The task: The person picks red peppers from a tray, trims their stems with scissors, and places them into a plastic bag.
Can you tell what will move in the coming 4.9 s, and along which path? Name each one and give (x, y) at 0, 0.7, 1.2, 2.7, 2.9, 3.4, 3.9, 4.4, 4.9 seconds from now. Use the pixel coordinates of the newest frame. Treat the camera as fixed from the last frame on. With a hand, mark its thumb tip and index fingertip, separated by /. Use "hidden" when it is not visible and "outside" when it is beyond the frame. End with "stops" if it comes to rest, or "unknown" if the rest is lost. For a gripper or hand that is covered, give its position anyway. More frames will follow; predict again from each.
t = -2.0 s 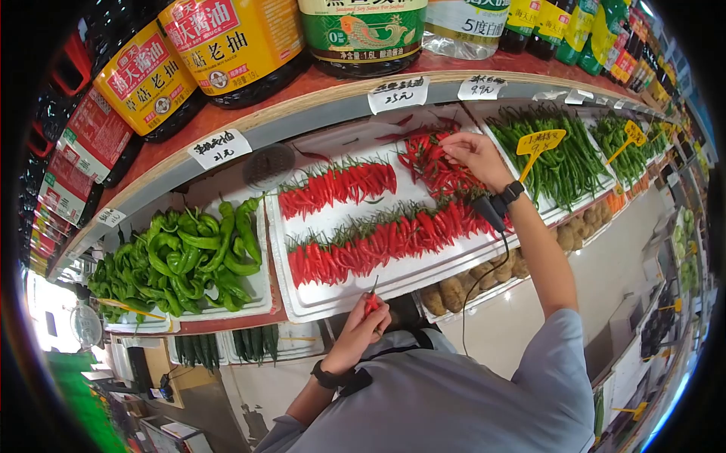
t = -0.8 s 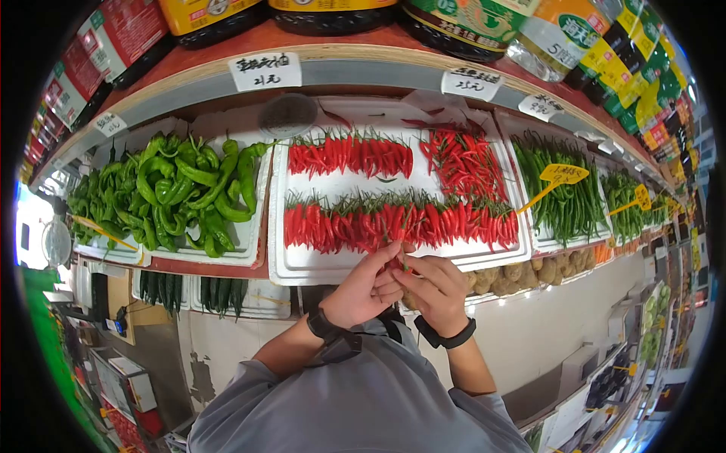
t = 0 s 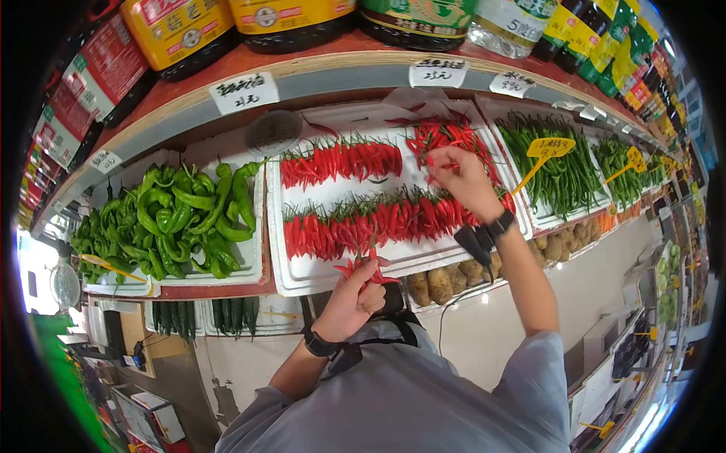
small bunch of red chili peppers: (368, 272) (329, 282) (332, 279) (333, 278) (334, 277) (350, 269) (363, 256) (342, 262) (315, 277)
red chili pepper: (432, 166) (405, 150) (406, 149) (407, 149) (406, 149) hidden hidden hidden hidden
red chili pepper: hidden hidden hidden hidden hidden hidden (389, 239) (399, 210) (417, 136)
left hand: (370, 263)/(386, 266) (334, 275)/(350, 274) (340, 272)/(356, 270) (346, 271)/(360, 273) (349, 270)/(363, 273) (366, 263)/(378, 262) (386, 250)/(392, 251) (360, 253)/(372, 238) (329, 265)/(345, 250)
right hand: (436, 171)/(430, 161) (406, 147)/(415, 142) (410, 143)/(411, 145) (404, 144)/(415, 148) (403, 146)/(411, 151) (399, 174)/(395, 169) (398, 263)/(393, 238) (412, 224)/(400, 204) (421, 128)/(416, 125)

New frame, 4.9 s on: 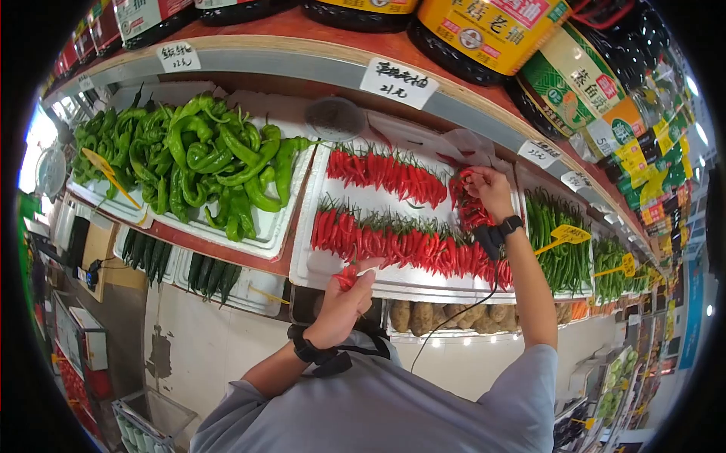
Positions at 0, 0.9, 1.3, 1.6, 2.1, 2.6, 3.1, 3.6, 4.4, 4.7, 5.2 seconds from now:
red chili pepper: (466, 181) (455, 189) (454, 188) (454, 187) (456, 185) (464, 192) (461, 188) (461, 175) (457, 184) (449, 184) (444, 180)
right hand: (473, 175)/(469, 171) (463, 183)/(464, 183) (459, 185)/(461, 186) (462, 183)/(463, 183) (463, 179)/(465, 181) (467, 187)/(472, 196) (469, 188)/(464, 191) (466, 176)/(459, 172) (456, 176)/(461, 184) (446, 173)/(447, 182) (443, 178)/(442, 182)

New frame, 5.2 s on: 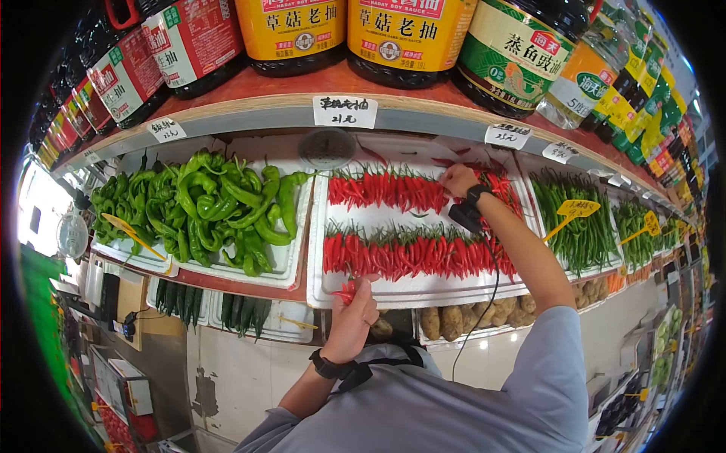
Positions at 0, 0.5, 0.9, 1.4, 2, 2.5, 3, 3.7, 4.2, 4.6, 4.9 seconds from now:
small bunch of red chili peppers: (346, 293) (370, 292) (421, 297) (443, 314) (434, 295) (423, 295) (395, 288) (359, 290) (370, 286) (416, 291) (443, 305)
red chili pepper: hidden hidden hidden (455, 309) (464, 310) (442, 310) (444, 290) (441, 188) (442, 187) hidden hidden
left hand: (363, 282)/(378, 279) (394, 292)/(399, 286) (435, 309)/(438, 296) (454, 322)/(457, 311) (445, 298)/(453, 296) (433, 296)/(440, 299) (408, 286)/(416, 280) (371, 289)/(379, 283) (384, 287)/(388, 281) (424, 298)/(431, 298) (454, 311)/(462, 304)
right hand: (441, 182)/(441, 186) (457, 176)/(459, 171) (450, 306)/(454, 284) (461, 312)/(463, 302) (479, 314)/(480, 312) (442, 322)/(451, 313) (441, 298)/(447, 283) (438, 189)/(444, 186) (444, 179)/(450, 178) (443, 285)/(443, 271) (457, 309)/(458, 302)

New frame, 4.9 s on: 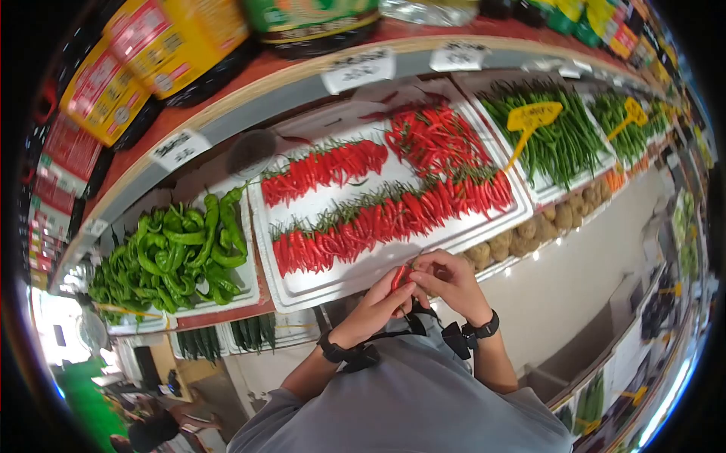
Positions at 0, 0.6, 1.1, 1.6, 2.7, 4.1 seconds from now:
small bunch of red chili peppers: (398, 279) (407, 283) (383, 281) (348, 299) (358, 301) (382, 285)
red chili pepper: (405, 275) (424, 277) (418, 262) (384, 151) stops
left hand: (411, 283)/(422, 271) (419, 285)/(428, 283) (392, 282)/(406, 282) (364, 308)/(370, 293) (372, 312)/(372, 294) (394, 299)/(404, 296)
right hand: (417, 277)/(417, 269) (436, 269)/(434, 261) (421, 261)/(424, 250) (377, 144)/(385, 145) (387, 148)/(389, 141) (405, 186)/(405, 177)

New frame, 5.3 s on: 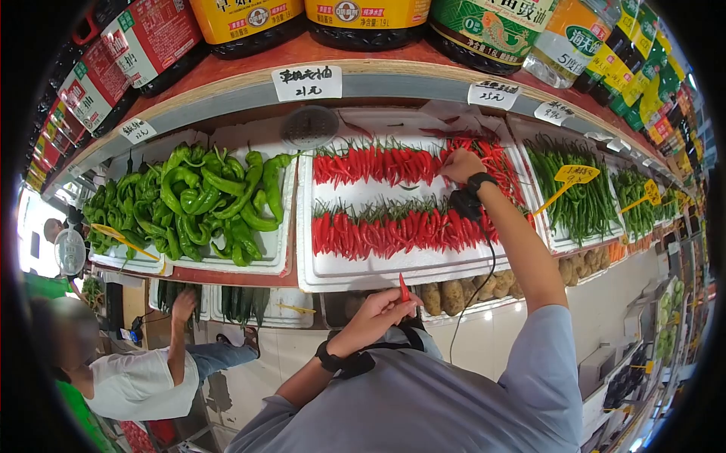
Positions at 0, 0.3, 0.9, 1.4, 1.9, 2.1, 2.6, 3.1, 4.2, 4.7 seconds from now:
small bunch of red chili peppers: (404, 290) (403, 288) (425, 292) (433, 292) (420, 288) (413, 286) (395, 286) (394, 283) (448, 265) (440, 276)
red chili pepper: (445, 168) (445, 166) (507, 204) (541, 206) (494, 188) (467, 175) (442, 162) (437, 163) hidden hidden
left hand: (412, 304)/(420, 303) (412, 303)/(420, 302) (431, 306)/(437, 306) (439, 305)/(444, 307) (426, 302)/(431, 302) (420, 301)/(427, 301) (403, 300)/(412, 297) (402, 295)/(411, 294) (441, 283)/(445, 255) (428, 272)/(430, 266)
right hand: (441, 171)/(447, 169) (448, 162)/(446, 165) (502, 202)/(491, 199) (525, 219)/(519, 198) (496, 192)/(480, 177) (475, 173)/(465, 168) (443, 159)/(447, 157) (437, 159)/(442, 157) (443, 273)/(451, 251) (437, 284)/(442, 273)

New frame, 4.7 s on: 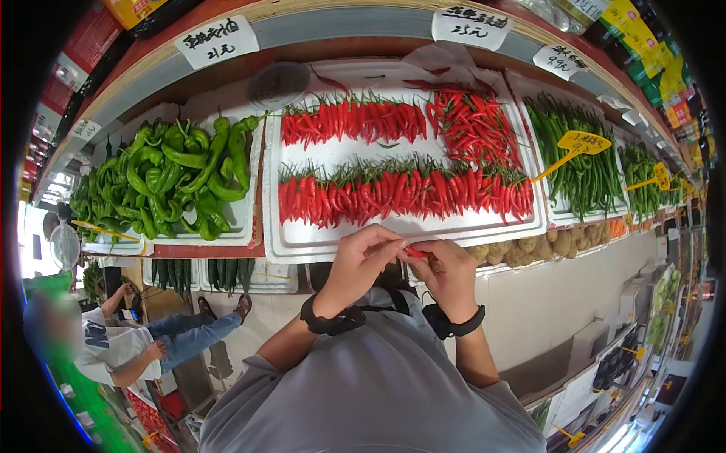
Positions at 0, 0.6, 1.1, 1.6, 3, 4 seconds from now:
small bunch of red chili peppers: (414, 251) (432, 114) (425, 117) hidden hidden hidden
pair of red chili peppers: hidden hidden hidden (448, 121) (449, 253) (438, 295)
left hand: (399, 247)/(403, 240) (358, 260)/(370, 254) (343, 265)/(355, 259) (356, 267)/(368, 263) (445, 271)/(452, 253) (443, 305)/(446, 298)
right hand: (411, 260)/(417, 248) (432, 111)/(437, 110) (419, 110)/(425, 111) (451, 129)/(447, 109) (470, 256)/(460, 245) (436, 316)/(438, 305)

